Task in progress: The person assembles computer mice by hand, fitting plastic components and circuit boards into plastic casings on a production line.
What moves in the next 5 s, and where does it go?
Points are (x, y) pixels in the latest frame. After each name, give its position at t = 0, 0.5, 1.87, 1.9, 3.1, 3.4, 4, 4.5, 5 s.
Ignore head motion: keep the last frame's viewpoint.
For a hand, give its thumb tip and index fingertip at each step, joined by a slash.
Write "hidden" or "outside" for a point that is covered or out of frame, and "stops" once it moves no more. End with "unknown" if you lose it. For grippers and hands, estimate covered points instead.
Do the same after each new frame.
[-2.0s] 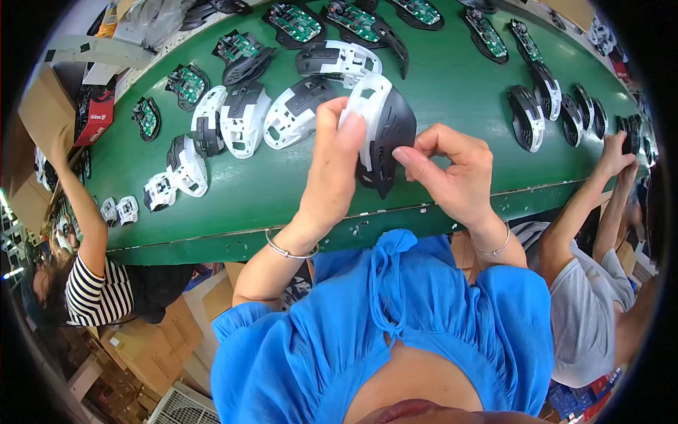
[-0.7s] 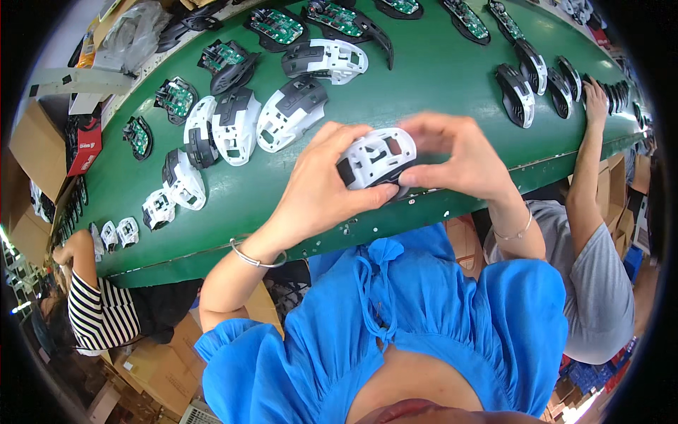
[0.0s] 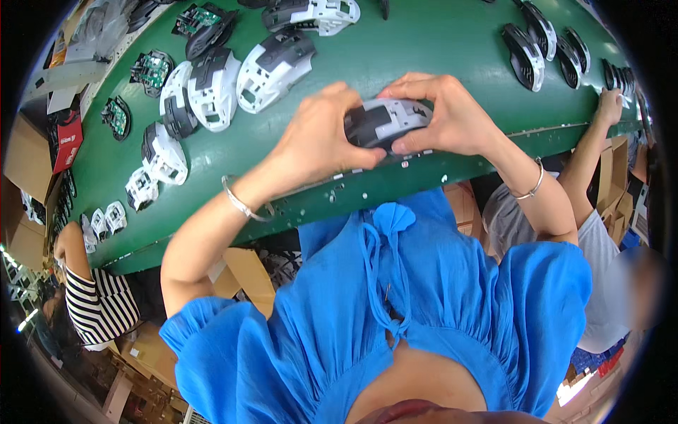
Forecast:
white and black mouse shell: (387, 122) (459, 31) (467, 37) stops
white and black mouse shell: (311, 13) (311, 13) (311, 13) (311, 13) (252, 95) (240, 111) (236, 110) (242, 152) (294, 165)
black mouse side panel: (390, 142) (453, 39) (461, 48) stops
black mouse side panel: outside outside (369, 92) (369, 94) (377, 73) (276, 105) (281, 109) (293, 159) (321, 180)
black mouse side panel: hidden hidden (246, 130) (244, 134) (227, 135) stops
left hand: (371, 152)/(353, 116) (356, 117)/(339, 68) (229, 180)/(234, 157) (220, 180)/(224, 159) (231, 87)/(272, 76) (218, 90)/(282, 69) (222, 108)/(248, 84) (297, 177)/(224, 115) (317, 198)/(285, 136)
right hand: (399, 145)/(383, 99) (454, 52)/(486, 35) (388, 108)/(372, 84) (391, 107)/(378, 85) (385, 79)/(386, 79) (277, 114)/(293, 115) (284, 113)/(311, 120) (281, 176)/(276, 139) (319, 174)/(315, 160)

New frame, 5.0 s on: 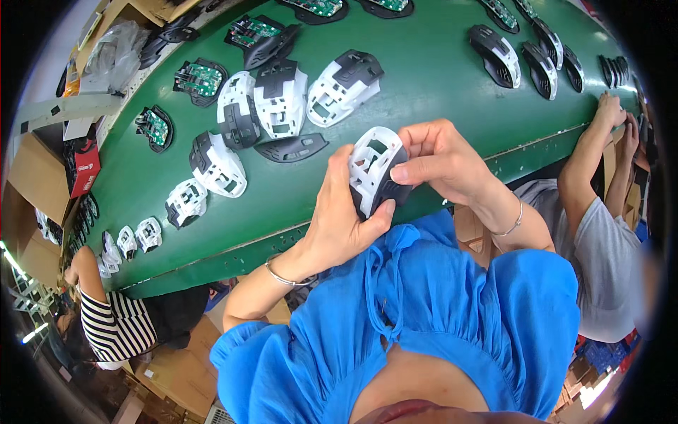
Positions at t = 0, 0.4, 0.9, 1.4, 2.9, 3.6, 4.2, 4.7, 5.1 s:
white and black mouse shell: (377, 170) (385, 168) (370, 163) (437, 85) (433, 58) stops
white and black mouse shell: (344, 87) (344, 87) (344, 87) (344, 87) (343, 179) (329, 162) (314, 156) (309, 165) (303, 165)
black mouse side panel: (394, 185) (396, 184) (378, 180) (431, 92) (428, 73) stops
black mouse side panel: (271, 48) (271, 48) (271, 48) (271, 48) (376, 101) (406, 136) (339, 160) (333, 167) (339, 168)
left hand: (386, 205)/(354, 147) (376, 197)/(372, 143) (354, 196)/(348, 150) (346, 169)/(321, 117) (313, 186)/(369, 170) (329, 163)/(339, 127) (272, 142)/(302, 122) (255, 147)/(292, 128) (253, 155)/(281, 128)
right hand: (397, 179)/(388, 167) (408, 181)/(399, 128) (382, 184)/(369, 139) (435, 105)/(443, 81) (386, 103)/(393, 103) (407, 163)/(415, 161) (344, 174)/(355, 171) (340, 181)/(354, 178) (336, 187)/(356, 189)

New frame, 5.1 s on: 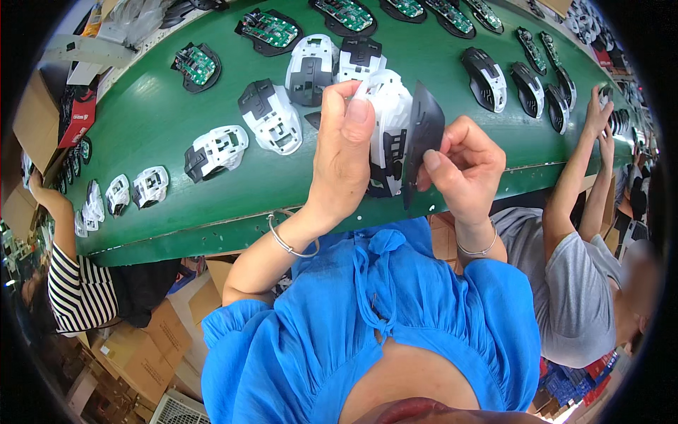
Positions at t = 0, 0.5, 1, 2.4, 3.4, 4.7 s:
white and black mouse shell: (386, 129) (375, 131) (369, 140) (330, 143) (325, 145) (345, 178)
black mouse side panel: (423, 138) (404, 139) (393, 150) (376, 143) (350, 164) (349, 194)
left hand: (362, 100)/(366, 92) (401, 158)/(362, 97) (351, 111)/(352, 102) (309, 111)/(319, 94) (333, 174)/(324, 99) (328, 209)/(332, 166)
right hand: (421, 152)/(439, 157) (401, 165)/(418, 170) (392, 166)/(411, 170) (375, 168)/(386, 182) (352, 164)/(344, 147) (359, 199)/(351, 160)

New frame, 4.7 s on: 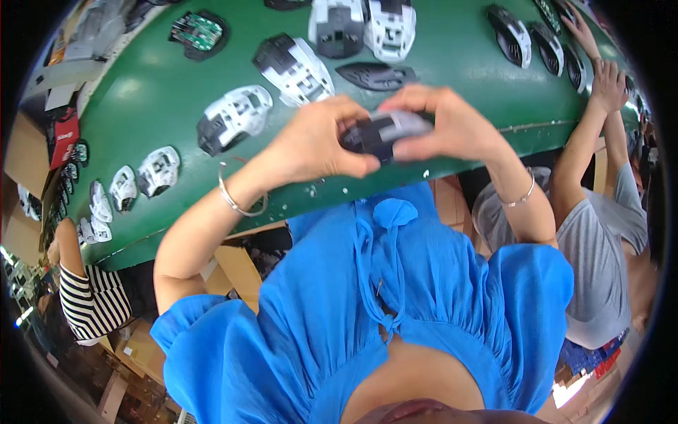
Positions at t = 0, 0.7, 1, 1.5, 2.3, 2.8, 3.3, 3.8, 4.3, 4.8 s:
white and black mouse shell: (386, 135) (462, 34) stops
white and black mouse shell: (390, 29) (390, 29) (390, 29) (410, 50) (304, 126) (264, 108) (261, 114) (277, 132) (303, 143) (301, 136)
white and black mouse shell: (293, 70) (271, 55) (210, 69) (219, 85) stops
white and black mouse shell: (234, 119) (234, 119) (190, 136) (204, 131) stops
black mouse side panel: (376, 76) (378, 78) (400, 91) (494, 78) (382, 96) (283, 113) (291, 121) (304, 160) (319, 161) (315, 153)
black mouse side panel: (390, 152) (452, 44) stops
left hand: (366, 169)/(363, 125) (351, 93)/(349, 52) (273, 88)/(276, 67) (398, 69)/(392, 37) (315, 134)/(306, 94) (238, 87)/(282, 73) (306, 137)/(250, 82) (317, 163)/(265, 88) (301, 181)/(289, 125) (289, 164)/(290, 118)
right hand: (399, 156)/(385, 116) (402, 92)/(404, 72) (427, 98)/(425, 87) (490, 92)/(495, 89) (384, 118)/(392, 110) (302, 130)/(316, 120) (312, 157)/(331, 155) (321, 146)/(314, 108) (342, 129)/(348, 100) (321, 149)/(305, 105)

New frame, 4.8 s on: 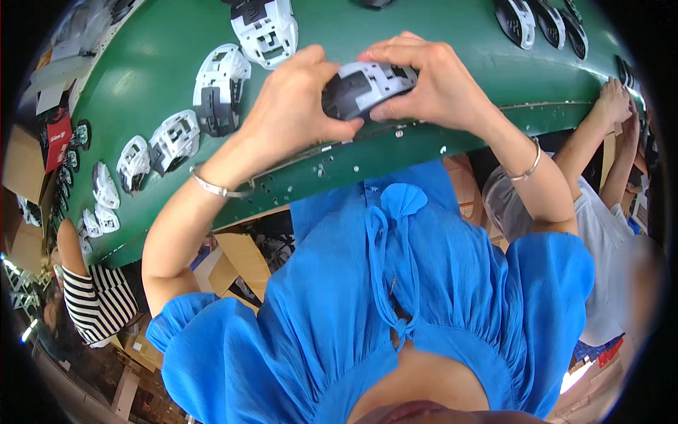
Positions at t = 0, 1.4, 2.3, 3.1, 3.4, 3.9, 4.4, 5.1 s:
white and black mouse shell: (369, 89) hidden (477, 8) stops
white and black mouse shell: hidden (274, 50) (231, 38) (196, 42) (202, 40) (206, 42) (206, 67) (207, 64)
black mouse side panel: (381, 109) hidden (471, 17) stops
black mouse side panel: hidden hidden outside (230, 33) (241, 28) (236, 39) (256, 75) (249, 56)
left hand: (343, 124)/(344, 75) (288, 71)/(264, 31) (225, 27)/(251, 12) (183, 36)/(223, 22) (268, 46)/(211, 24) (260, 45)/(229, 20) (282, 95)/(202, 32) (262, 84)/(214, 41)

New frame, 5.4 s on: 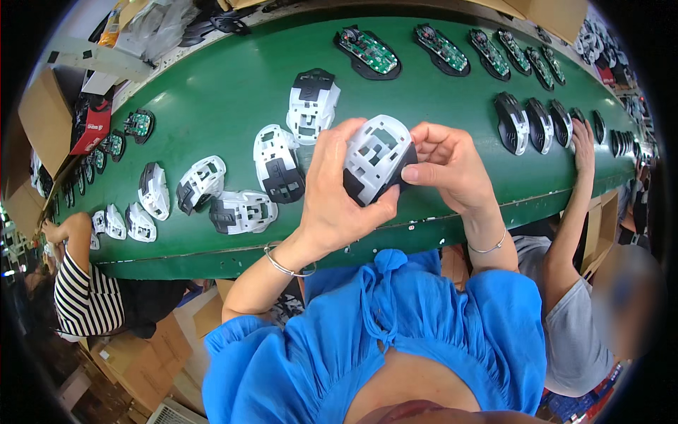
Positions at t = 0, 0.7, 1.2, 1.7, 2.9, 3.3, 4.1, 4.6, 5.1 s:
white and black mouse shell: (377, 159) (401, 186) (385, 185) (452, 121) stops
white and black mouse shell: (312, 105) (312, 105) (312, 105) (312, 105) (284, 160) (309, 186) (275, 182) (279, 173) (289, 206)
black mouse side panel: (400, 175) (410, 202) (389, 203) (447, 126) stops
black mouse side panel: hidden hidden hidden hidden (362, 141) (360, 137) (303, 179) (289, 182) (307, 225)
left hand: (390, 190)/(362, 125) (384, 216)/(375, 168) (360, 209)/(365, 165) (314, 171)/(295, 130) (269, 158)/(274, 126) (294, 208)/(345, 196) (268, 181)/(278, 143) (242, 164)/(270, 135) (316, 230)/(264, 168)
right hand: (400, 167)/(399, 148) (417, 180)/(429, 133) (391, 204)/(386, 161) (432, 87)/(451, 57) (384, 142)/(384, 132) (371, 149)/(369, 136) (311, 205)/(317, 186) (296, 200)/(309, 193) (323, 226)/(309, 185)

